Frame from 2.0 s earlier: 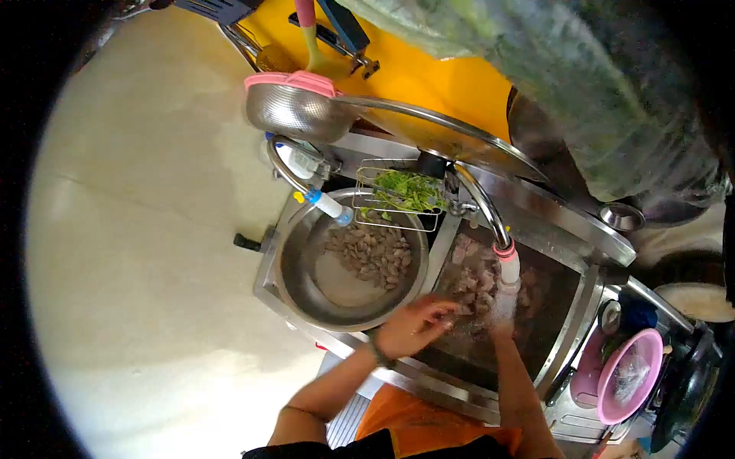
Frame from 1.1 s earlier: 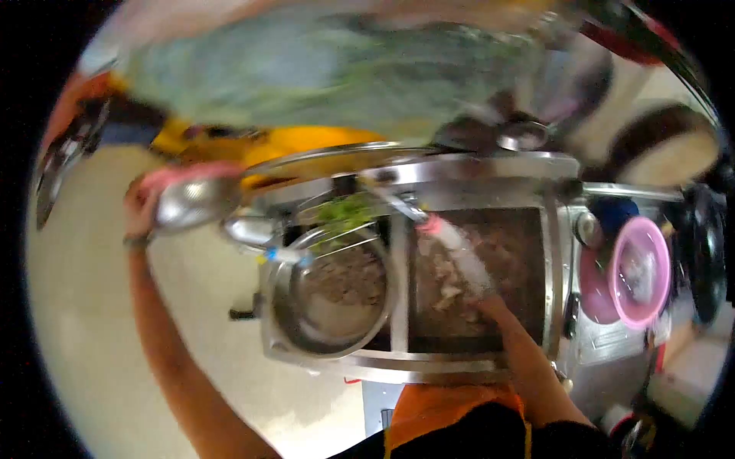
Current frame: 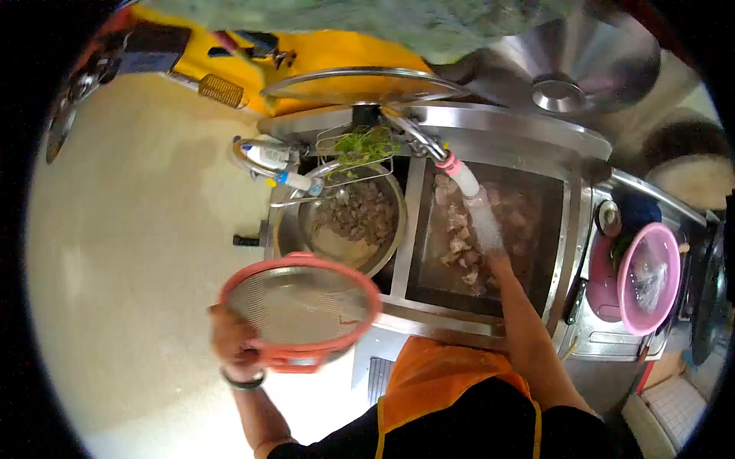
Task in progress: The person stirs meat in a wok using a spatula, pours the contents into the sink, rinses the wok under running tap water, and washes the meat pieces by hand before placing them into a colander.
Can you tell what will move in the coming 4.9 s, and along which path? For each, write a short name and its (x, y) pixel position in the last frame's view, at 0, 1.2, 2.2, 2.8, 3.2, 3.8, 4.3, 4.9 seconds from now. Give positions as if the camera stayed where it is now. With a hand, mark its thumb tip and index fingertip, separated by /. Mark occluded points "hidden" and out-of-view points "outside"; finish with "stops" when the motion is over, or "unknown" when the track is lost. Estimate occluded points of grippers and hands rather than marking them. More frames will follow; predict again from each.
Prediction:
steel colander with pink rim: (301, 310) (486, 243) (460, 253) (459, 249) (457, 250) (482, 231) (509, 257) (519, 273)
steel ladle: hidden (341, 212) (192, 145) (217, 104) (222, 110) (245, 80) stops
left hand: (270, 343)/(254, 337) (330, 231)/(332, 227) (196, 122)/(200, 113) (223, 92)/(225, 85) (228, 95)/(230, 93) (302, 245)/(309, 233) (463, 286)/(459, 278) (464, 268)/(470, 261)
right hand: (478, 251)/(483, 250) (501, 263)/(497, 261) (486, 271)/(482, 269) (481, 269)/(477, 266) (477, 270)/(475, 269) (526, 247)/(532, 238) (551, 219)/(556, 225) (594, 253)/(575, 258)

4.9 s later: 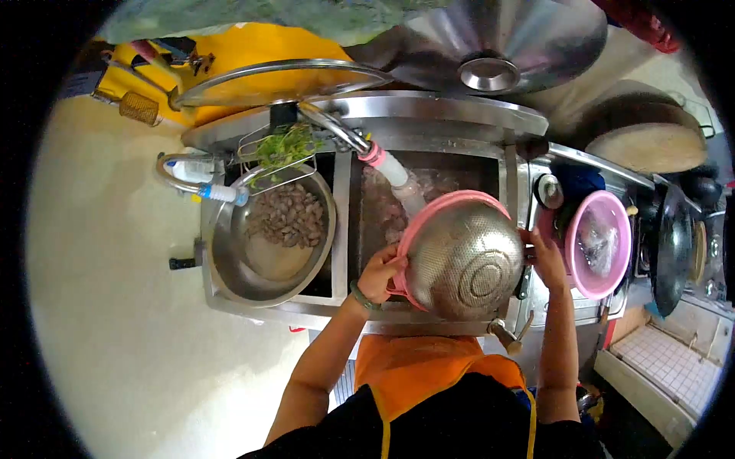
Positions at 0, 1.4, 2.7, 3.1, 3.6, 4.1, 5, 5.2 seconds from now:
steel colander with pink rim: (462, 257) (537, 218) (549, 229) stops
pink plastic basin with a bag inside: (598, 243) (606, 246) (614, 246) stops
left hand: (403, 261)/(408, 252) (515, 271)/(522, 267) (431, 238)/(428, 230) (406, 219)/(397, 209) (393, 215)/(387, 211) (396, 221)/(389, 210) (394, 229)/(389, 214) (399, 230)/(392, 221)
right hand: (538, 228)/(519, 235) (574, 274)/(583, 265) (572, 270)/(574, 258) (406, 204)/(402, 204) (418, 215)/(423, 208) (422, 229)/(428, 221) (424, 219)/(426, 215) (420, 224)/(424, 220)

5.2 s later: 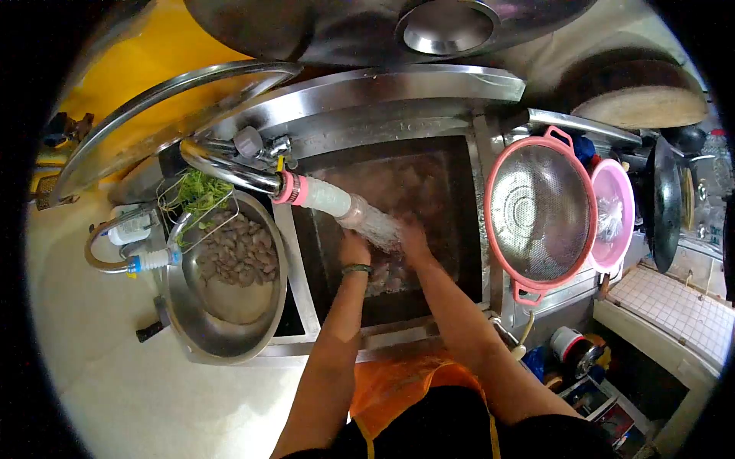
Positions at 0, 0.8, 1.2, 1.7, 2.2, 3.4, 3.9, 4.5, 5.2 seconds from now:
steel colander with pink rim: (540, 213) (540, 213) (540, 213) (540, 213) (541, 213) (361, 323) (353, 345) stops
handful of meat chunks: hidden (402, 236) (411, 211) (528, 184) (527, 195) (357, 314) (346, 335) (342, 339) (339, 336)
left hand: (364, 234)/(354, 225) (383, 218)/(378, 213) (360, 226)/(356, 219) (368, 235)/(364, 223) (366, 230)/(365, 220) (358, 384)/(360, 378) (375, 402)/(376, 394) stops
right hand: (385, 226)/(389, 218) (399, 229)/(395, 217) (422, 202)/(405, 192) (552, 210)/(538, 172) (479, 230)/(494, 199) (423, 354)/(406, 338) (376, 217)/(382, 208) (380, 248)/(392, 252) (374, 199)/(377, 179)

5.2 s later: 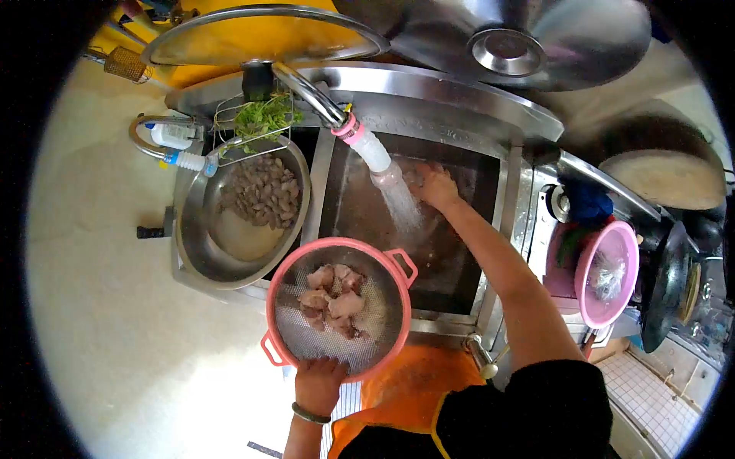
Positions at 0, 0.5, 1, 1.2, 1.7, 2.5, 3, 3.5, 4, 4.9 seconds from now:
handful of meat chunks: (328, 296) (335, 295) (334, 295) (332, 292) (335, 298) (336, 299) (343, 290) (343, 298) stops
pale pink meat chunks: hidden hidden (419, 230) (351, 310) hidden hidden hidden hidden hidden hidden
left hand: (339, 374)/(342, 368) (342, 373)/(343, 367) (342, 374)/(345, 369) (342, 373)/(345, 369) (341, 374)/(343, 368) (340, 375)/(338, 372) (335, 328)/(332, 315) (332, 324)/(324, 300) (333, 327)/(323, 307) (337, 334)/(328, 320)
right hand: (404, 188)/(412, 173) (406, 210)/(399, 199) (410, 218)/(393, 211) (391, 233)/(381, 215) (397, 253)/(398, 246) (362, 293)/(355, 274) (350, 307)/(344, 283) (338, 323)/(339, 300) (339, 331)/(340, 312) (343, 325)/(345, 316)

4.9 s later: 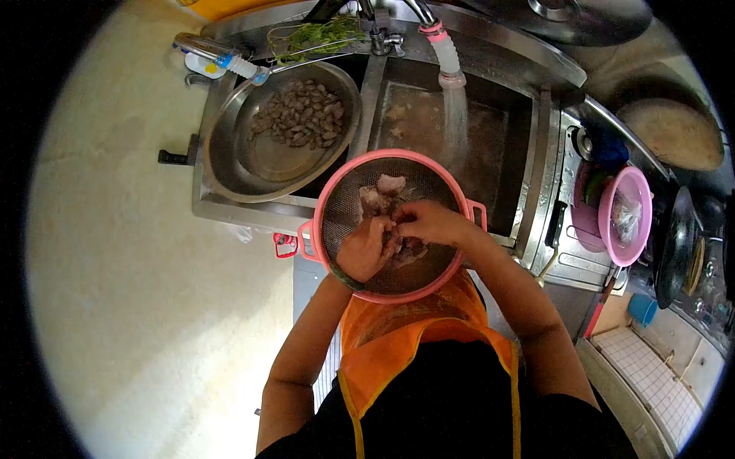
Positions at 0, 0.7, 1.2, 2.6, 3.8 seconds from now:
handful of meat chunks: (388, 216) (385, 215) (388, 214) (389, 221) (400, 233)
right hand: (398, 231)/(397, 226) (404, 235)/(401, 225) (408, 229)/(408, 220) (404, 229)/(403, 217) (433, 228)/(440, 216)

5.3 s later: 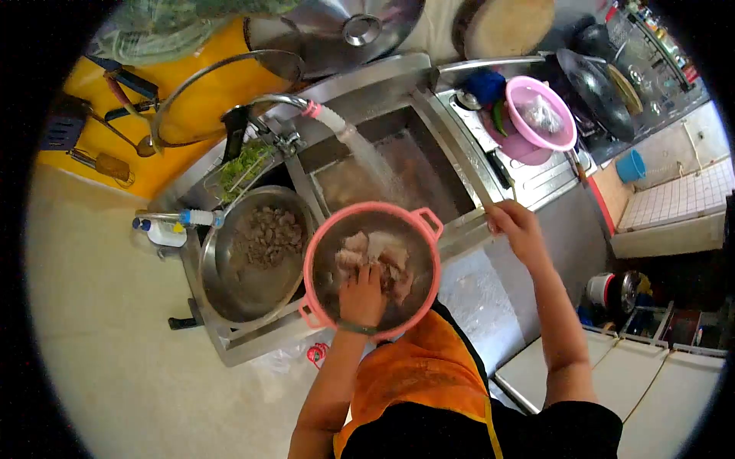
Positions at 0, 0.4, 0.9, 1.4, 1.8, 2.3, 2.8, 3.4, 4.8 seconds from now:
handful of meat chunks: (374, 259) (363, 258) stops
reddish meat chunks: hidden hidden hidden (393, 188) (391, 178) (362, 237) hidden hidden hidden
small meat chunk: hidden hidden hidden hidden hidden hidden hidden (388, 185) (367, 227)
left hand: (380, 292)/(374, 269) (375, 288)/(364, 262) (372, 283)/(360, 260) (373, 279)/(360, 259) (375, 275)/(364, 266) stops
right hand: (489, 212)/(483, 215) (375, 178)/(377, 172) (367, 192)/(367, 189) (382, 177)/(385, 199) (378, 163)/(379, 183) (363, 173)/(363, 181) (394, 221)/(391, 214) (381, 173)/(379, 187) (365, 174)/(349, 181)

